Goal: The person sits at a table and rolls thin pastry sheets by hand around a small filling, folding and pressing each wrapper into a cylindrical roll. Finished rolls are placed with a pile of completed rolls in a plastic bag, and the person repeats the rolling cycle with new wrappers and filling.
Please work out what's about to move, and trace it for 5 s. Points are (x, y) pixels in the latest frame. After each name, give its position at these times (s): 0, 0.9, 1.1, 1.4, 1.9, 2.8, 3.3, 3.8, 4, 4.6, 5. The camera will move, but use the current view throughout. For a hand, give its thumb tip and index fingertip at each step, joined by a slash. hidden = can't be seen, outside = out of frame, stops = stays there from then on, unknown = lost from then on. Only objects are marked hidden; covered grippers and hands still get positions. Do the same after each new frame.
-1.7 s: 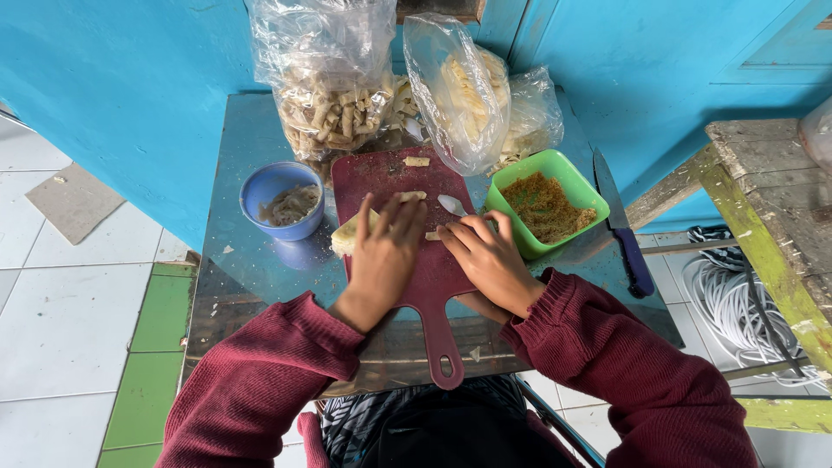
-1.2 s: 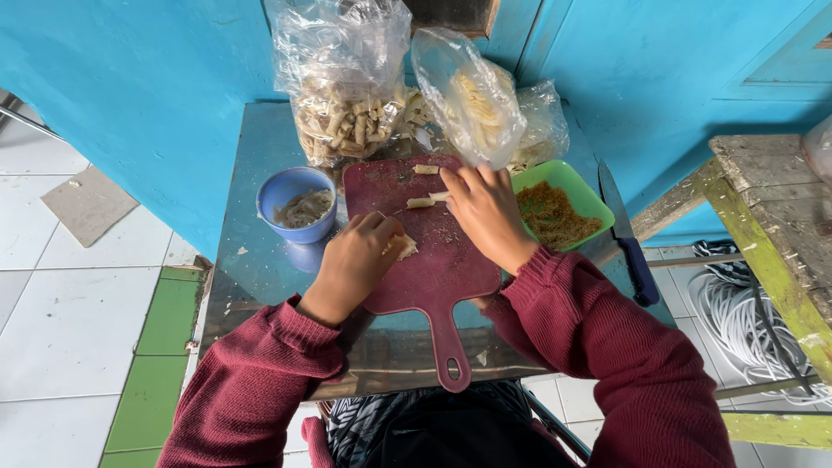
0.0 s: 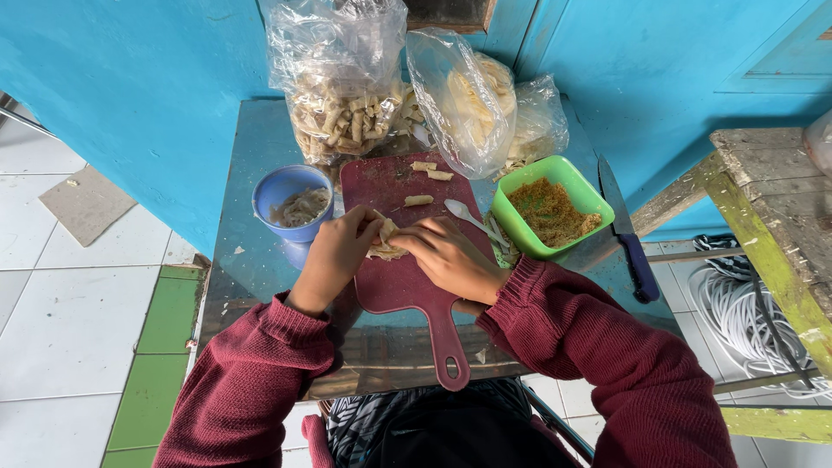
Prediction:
stack of triangular pastry sheets: (386, 241) (391, 240) (390, 243) (383, 242) (373, 238) (394, 257) stops
single triangular pastry sheet: hidden hidden (392, 231) (386, 224) (349, 193) (454, 272) stops
white plastic spoon: (471, 218) (471, 218) (471, 218) (471, 218) (471, 218) (458, 225) (436, 221) (395, 226) (377, 216) hidden hidden
blue plastic cup of paste: (294, 204) (294, 204) (294, 204) (294, 204) (294, 204) (294, 204) (322, 207) (373, 219) (367, 222) (375, 212) (373, 212)
left hand: (379, 220)/(377, 220) (382, 238)/(379, 229) (379, 234)/(377, 225) (375, 227)/(372, 219) (320, 184)/(316, 177) (410, 242)/(407, 227) (288, 184)/(291, 173) (352, 200)/(358, 177) (359, 196)/(367, 172) (368, 209)/(384, 181) (360, 212)/(378, 181)
right hand: (417, 254)/(393, 240) (421, 252)/(401, 242) (419, 250)/(402, 241) (410, 256)/(387, 242) (413, 259)/(382, 243) (472, 240)/(471, 220) (446, 233)/(453, 225) (432, 236)/(408, 217) (405, 234)/(385, 217) (398, 241)/(385, 233) (396, 244)/(375, 240)

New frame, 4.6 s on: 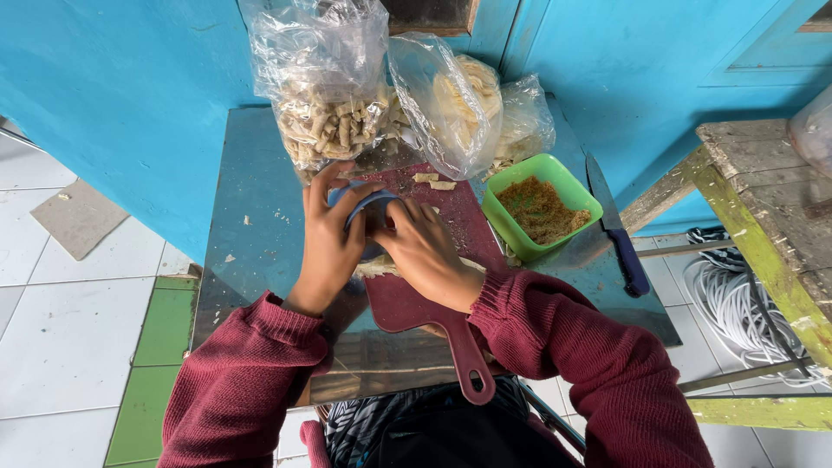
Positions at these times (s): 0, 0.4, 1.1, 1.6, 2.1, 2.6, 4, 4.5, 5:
single triangular pastry sheet: (438, 272) (438, 272) (438, 272) (438, 272) (453, 267) (453, 269) (436, 261) (419, 260) (421, 259)
white plastic spoon: hidden hidden (386, 236) (469, 251) (462, 249) (464, 238) (448, 229) stops
blue plastic cup of paste: (363, 216) (362, 215) (326, 213) (282, 218) stops
left hand: (359, 213)/(374, 184) (351, 216)/(368, 185) (300, 194)/(309, 173) (394, 267)/(410, 256) (424, 296)/(435, 285) (432, 289)/(417, 276) (411, 279)/(398, 266) (418, 281)/(401, 268) (425, 283)/(403, 265)
right hand: (390, 244)/(377, 237) (389, 247)/(367, 244) (414, 234)/(389, 232) (486, 269)/(458, 253) (478, 277)/(457, 249) (478, 259)/(473, 246) (513, 201)/(517, 205) (426, 285)/(425, 279) (436, 278)/(433, 273)

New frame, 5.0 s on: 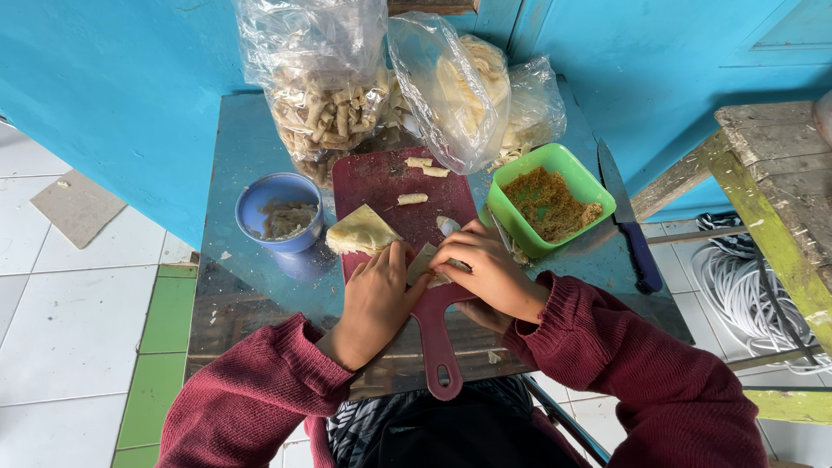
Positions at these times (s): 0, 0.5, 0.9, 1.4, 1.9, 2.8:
left hand: (429, 276)/(407, 257) (426, 268)/(416, 250) (431, 269)/(426, 259) (434, 277)/(432, 252) (432, 278)/(428, 269) (426, 278)/(422, 268)
right hand: (440, 271)/(437, 266) (443, 271)/(447, 266) (464, 268)/(469, 260) (449, 262)/(448, 258) (448, 278)/(443, 270) (444, 280)/(438, 272)

